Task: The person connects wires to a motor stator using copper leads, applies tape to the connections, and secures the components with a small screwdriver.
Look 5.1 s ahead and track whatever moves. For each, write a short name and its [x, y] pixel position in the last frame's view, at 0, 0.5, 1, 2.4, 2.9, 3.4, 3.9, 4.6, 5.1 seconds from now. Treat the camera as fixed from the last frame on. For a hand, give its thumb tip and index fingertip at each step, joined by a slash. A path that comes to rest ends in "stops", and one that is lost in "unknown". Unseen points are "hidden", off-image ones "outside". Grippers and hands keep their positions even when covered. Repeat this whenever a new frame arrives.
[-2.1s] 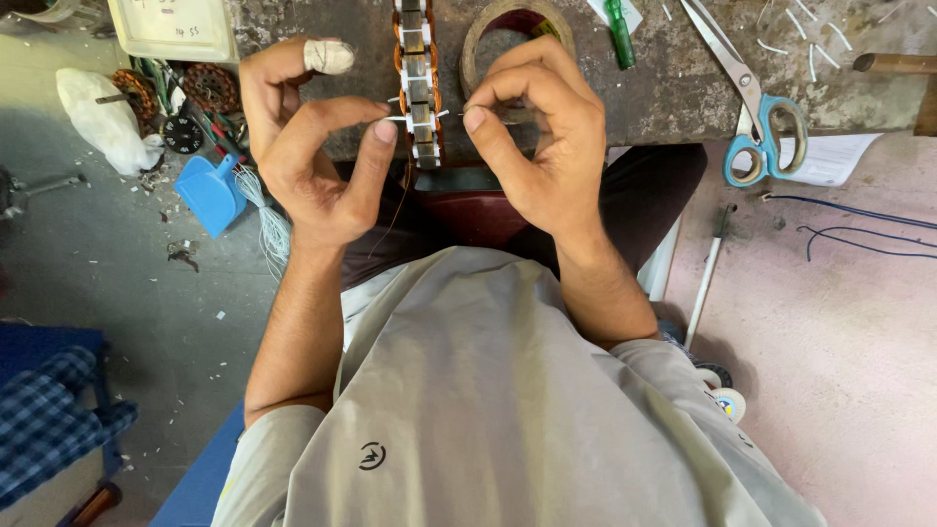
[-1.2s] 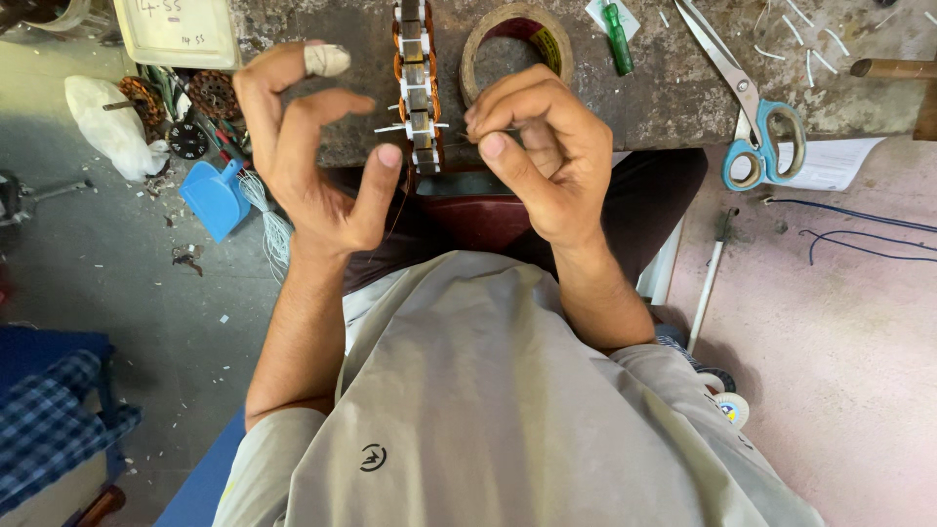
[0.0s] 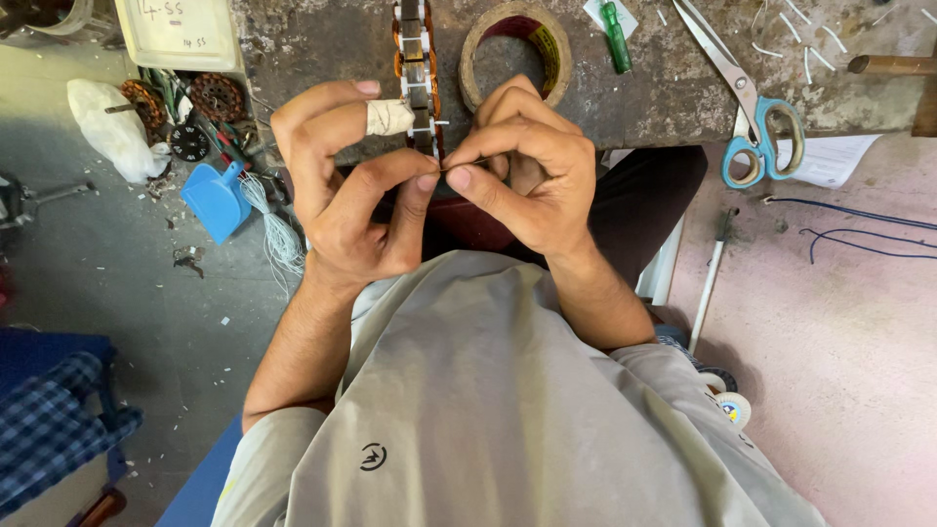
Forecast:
white insulating sleeve: [427, 124] [427, 124] [418, 123] [423, 122] [424, 122] [417, 118] [393, 127] stops
left hand: [437, 162]/[426, 161] [385, 129]/[369, 110] [396, 125]/[382, 117] [407, 139]/[389, 119] [407, 131]/[387, 118] [371, 129]/[350, 126] [348, 125]/[333, 127] [373, 142]/[345, 114] [395, 130]/[368, 128]
right hand: [453, 174]/[459, 154] [471, 123]/[482, 111] [466, 123]/[474, 113] [476, 135]/[483, 102] [455, 122]/[458, 101] [463, 110]/[464, 103] [441, 120]/[406, 89] [457, 112]/[412, 91] [462, 116]/[407, 96]

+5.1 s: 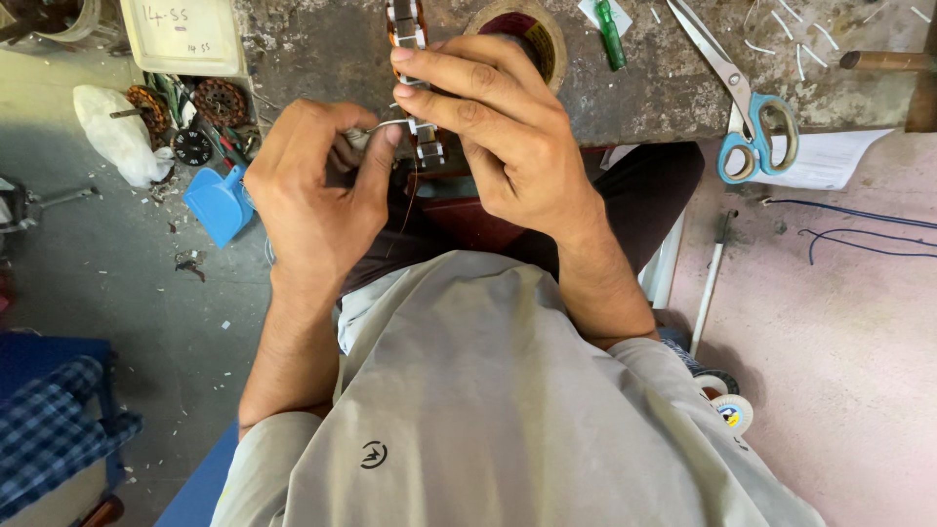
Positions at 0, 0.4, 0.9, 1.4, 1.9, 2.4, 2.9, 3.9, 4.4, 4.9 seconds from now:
left hand: [391, 128]/[364, 126] [376, 124]/[358, 126] [382, 120]/[366, 118] [388, 126]/[367, 133] [373, 135]/[369, 118] [285, 96]/[278, 90] [438, 172]/[406, 145] [406, 155]/[392, 144] [395, 139]/[389, 139] [396, 131]/[386, 122]
right hand: [459, 114]/[404, 93] [457, 115]/[404, 96] [457, 117]/[407, 101] [443, 124]/[407, 101] [447, 103]/[419, 85] [444, 111]/[411, 89] [451, 99]/[405, 81] [446, 102]/[404, 84] [443, 100]/[397, 79] [456, 123]/[461, 62]

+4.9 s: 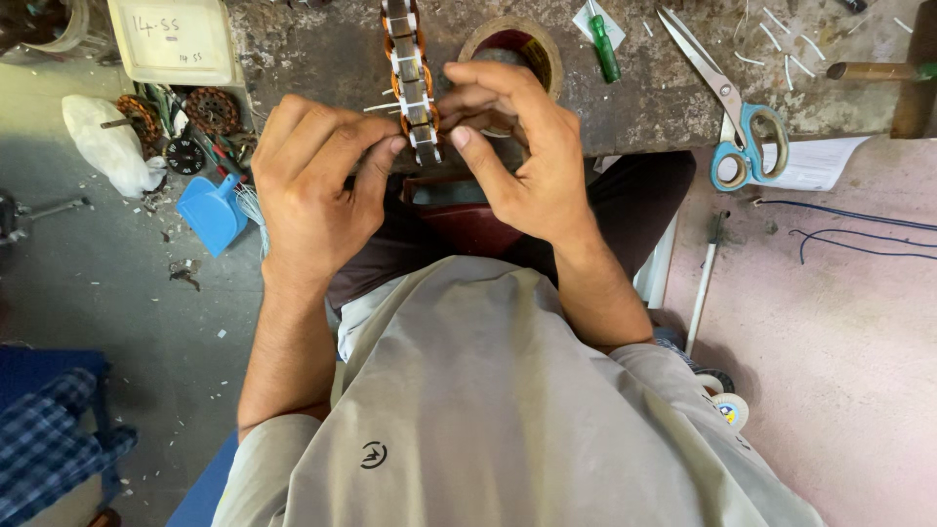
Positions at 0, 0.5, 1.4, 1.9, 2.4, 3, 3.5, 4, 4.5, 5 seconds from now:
copper-wound motor stator: [410, 81] [415, 84] [423, 74] [426, 75] [418, 84] [436, 67] stops
left hand: [399, 137]/[390, 128] [423, 159]/[390, 120] [455, 156]/[437, 63] [458, 162]/[439, 65] [448, 179]/[406, 57] [399, 158]/[356, 31] [389, 140]/[359, 32] [395, 138]/[378, 38] [375, 133]/[345, 54] [484, 220]/[455, 199]
right hand: [457, 130]/[463, 72] [456, 127]/[454, 91] [613, 113]/[604, 110] [648, 121]/[637, 122] unknown

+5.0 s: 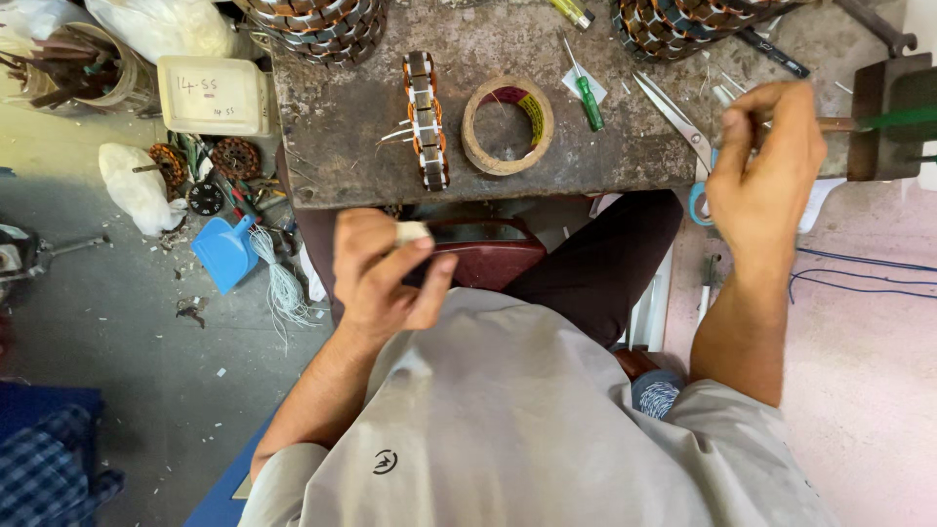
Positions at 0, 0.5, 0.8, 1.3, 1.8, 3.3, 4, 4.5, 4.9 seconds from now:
white insulating sleeve: [725, 97] [534, 237] [540, 243] [536, 240] [515, 233] [457, 160] [444, 151] stops
left hand: [455, 256]/[427, 239] [529, 252]/[530, 236] [526, 245]/[526, 234] [522, 239]/[515, 230] [494, 227]/[483, 225] [429, 179]/[411, 159] [459, 194]/[440, 172] [460, 199]/[450, 187] [445, 201]/[436, 196]
right hand: [729, 123]/[734, 117] [553, 253]/[547, 244] [556, 248]/[552, 239] [548, 236]/[558, 229] [534, 230]/[548, 219] [468, 164]/[476, 148] [498, 181]/[513, 161] [469, 205]/[479, 186] [478, 188]/[483, 180]

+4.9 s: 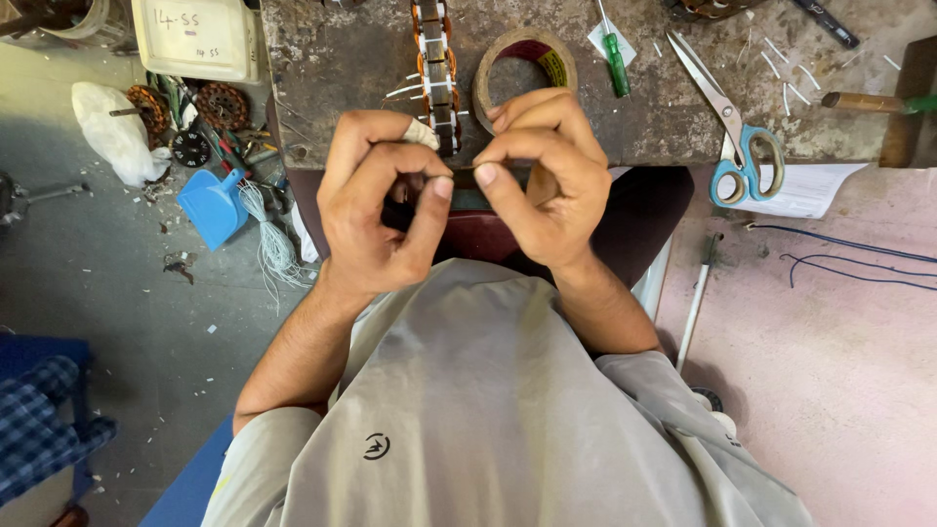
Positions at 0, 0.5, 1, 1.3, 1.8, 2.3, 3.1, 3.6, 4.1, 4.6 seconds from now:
copper-wound motor stator: [436, 73] [436, 73] [441, 91] [438, 89] [436, 89] [438, 92] [439, 101] [436, 101] [437, 103] [444, 103]
white insulating sleeve: [444, 114] [444, 114] [445, 126] [444, 126] [443, 126] [445, 129] [446, 131] [445, 132] [444, 134] [430, 134]
left hand: [443, 174]/[433, 168] [411, 137]/[397, 125] [417, 133]/[403, 118] [417, 133]/[404, 120] [416, 132]/[404, 119] [420, 134]/[410, 123] [422, 136]/[412, 124] [424, 138]/[413, 127] [424, 140]/[405, 134] [366, 142]/[349, 152]
right hand: [480, 162]/[487, 153] [489, 125]/[500, 116] [484, 130]/[493, 121] [483, 128]/[493, 119] [480, 128]/[487, 121] [481, 130]/[488, 122] [485, 133]/[494, 91] [488, 149]/[497, 134] [468, 129]/[477, 105] [479, 136]/[443, 111]

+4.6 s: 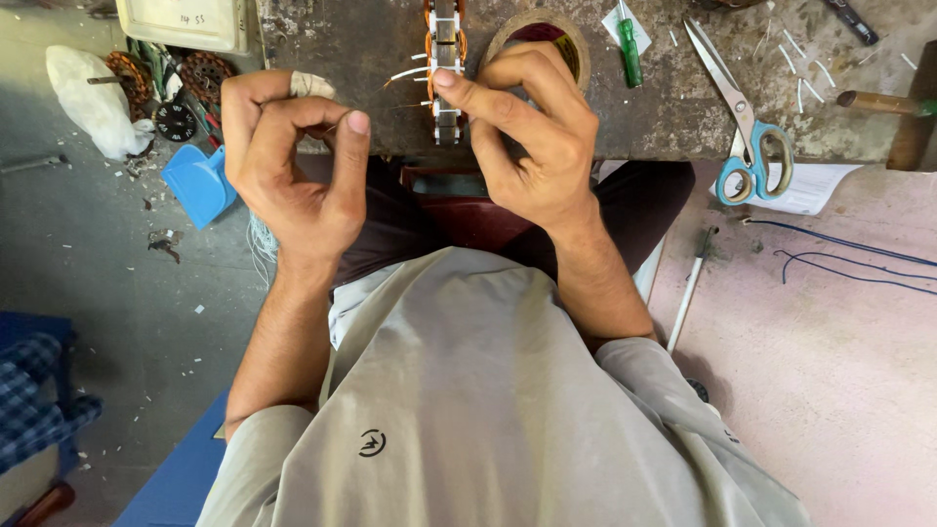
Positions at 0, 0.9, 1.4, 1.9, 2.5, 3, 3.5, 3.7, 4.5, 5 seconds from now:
copper-wound motor stator: [447, 64] [446, 59] [445, 62] [457, 61] [462, 61] [473, 80] [529, 70] [552, 63] [554, 60] [555, 68]
left hand: [358, 110]/[340, 121] [417, 107]/[415, 97] [399, 103]/[409, 98] [413, 97]/[411, 91] [380, 86]/[381, 86] [428, 173]/[412, 122] [492, 177]/[434, 47] [516, 167]/[474, 20] [521, 153]/[489, 1] [521, 158]/[497, 11]
right hand: [481, 107]/[444, 76] [485, 99]/[445, 67] [460, 102]/[441, 73] [458, 103]/[452, 72] [456, 87]/[456, 69] [481, 139]/[550, 26] [541, 164]/[603, 92] [546, 157]/[615, 103] [529, 153]/[632, 71] [528, 162]/[632, 68]

